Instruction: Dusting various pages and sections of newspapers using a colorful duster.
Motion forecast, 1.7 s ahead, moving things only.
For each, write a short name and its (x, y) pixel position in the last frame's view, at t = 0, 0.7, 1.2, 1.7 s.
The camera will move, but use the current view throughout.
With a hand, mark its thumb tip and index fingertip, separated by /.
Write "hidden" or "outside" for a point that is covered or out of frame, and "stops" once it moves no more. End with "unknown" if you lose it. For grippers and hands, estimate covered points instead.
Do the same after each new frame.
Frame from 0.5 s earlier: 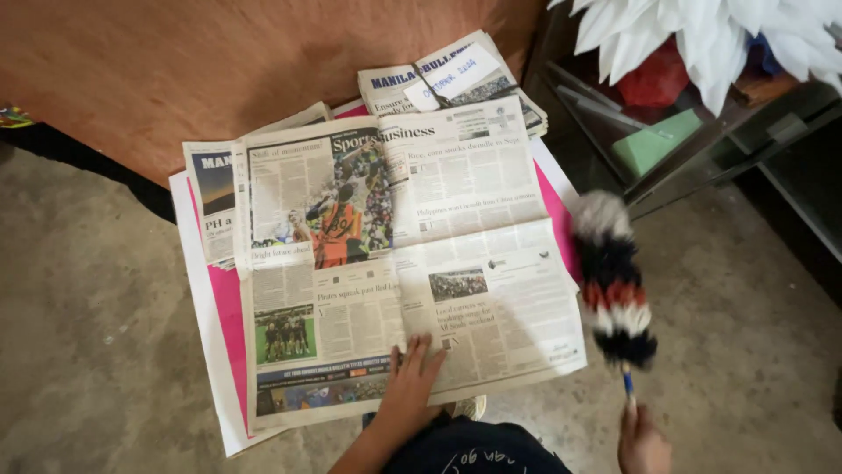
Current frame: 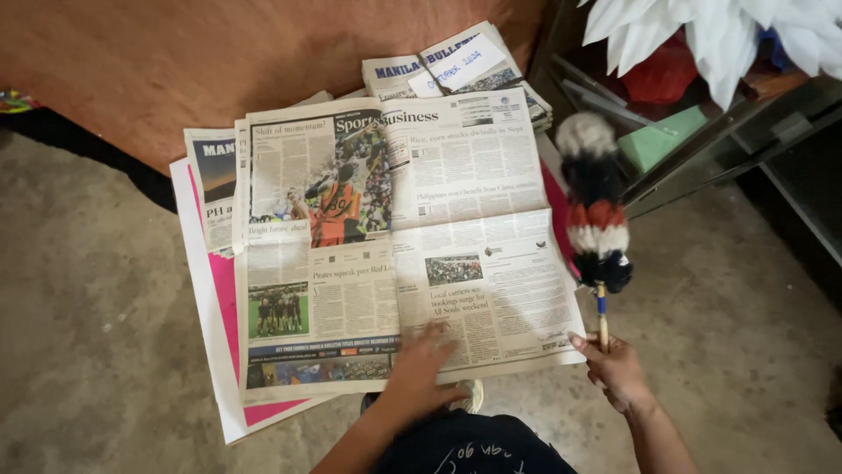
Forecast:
black, white and orange duster: (596, 221) (566, 181) (568, 182) (602, 200)
left hand: (476, 395)/(460, 340) (534, 346)/(527, 331) (531, 354)/(530, 336) (552, 358)/(554, 327)
right hand: (578, 339)/(579, 346) (556, 321)/(567, 336) (551, 322)/(564, 331) (572, 336)/(594, 336)

